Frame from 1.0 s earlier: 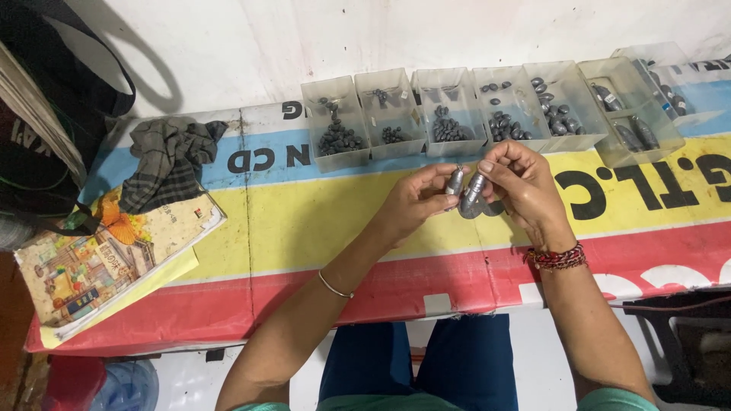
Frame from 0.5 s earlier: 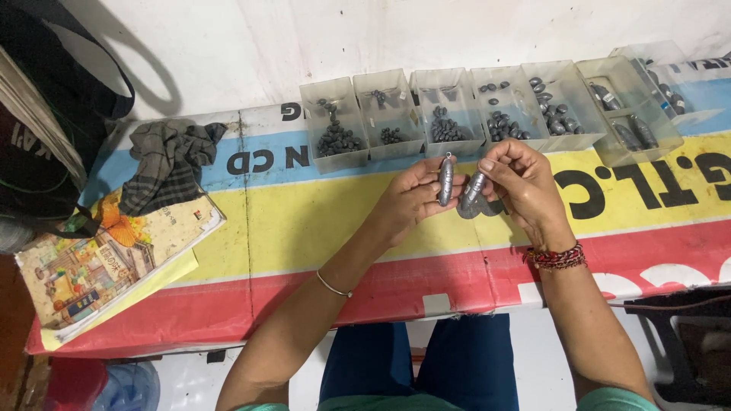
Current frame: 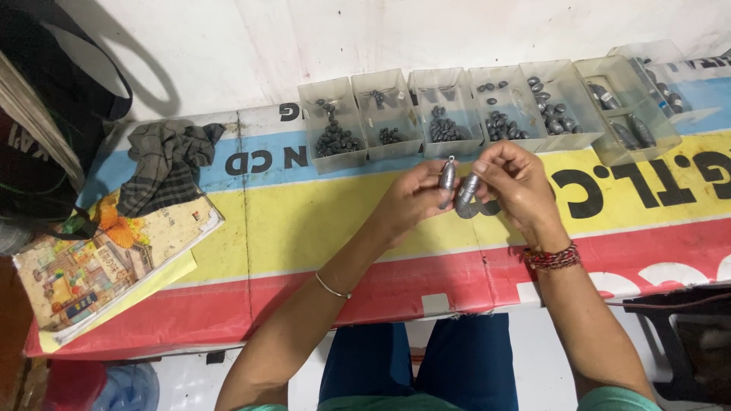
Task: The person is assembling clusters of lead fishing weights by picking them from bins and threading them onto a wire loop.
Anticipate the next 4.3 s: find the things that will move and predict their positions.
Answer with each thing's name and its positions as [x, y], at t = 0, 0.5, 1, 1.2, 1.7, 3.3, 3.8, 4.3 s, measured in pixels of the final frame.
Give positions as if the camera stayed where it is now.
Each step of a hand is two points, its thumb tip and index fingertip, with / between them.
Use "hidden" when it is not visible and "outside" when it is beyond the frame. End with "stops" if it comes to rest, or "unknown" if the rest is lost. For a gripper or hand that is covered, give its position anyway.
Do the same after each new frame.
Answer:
bunch of elongated lead fishing weights: [467, 196] [457, 218] [569, 166] [669, 127] [634, 128] stops
single elongated lead weight with eyelet: [447, 178] [443, 205] hidden hidden hidden hidden hidden hidden
left hand: [446, 191]/[453, 165] [451, 214]/[449, 169] [462, 209]/[459, 185] [464, 212]/[466, 197] [460, 212]/[465, 208] [460, 215]/[462, 205] [460, 216]/[464, 201] [468, 217]/[471, 200]
right hand: [475, 163]/[478, 165] [443, 197]/[440, 187] [582, 148]/[583, 141] [689, 106]/[697, 114] [657, 119]/[663, 130] unknown

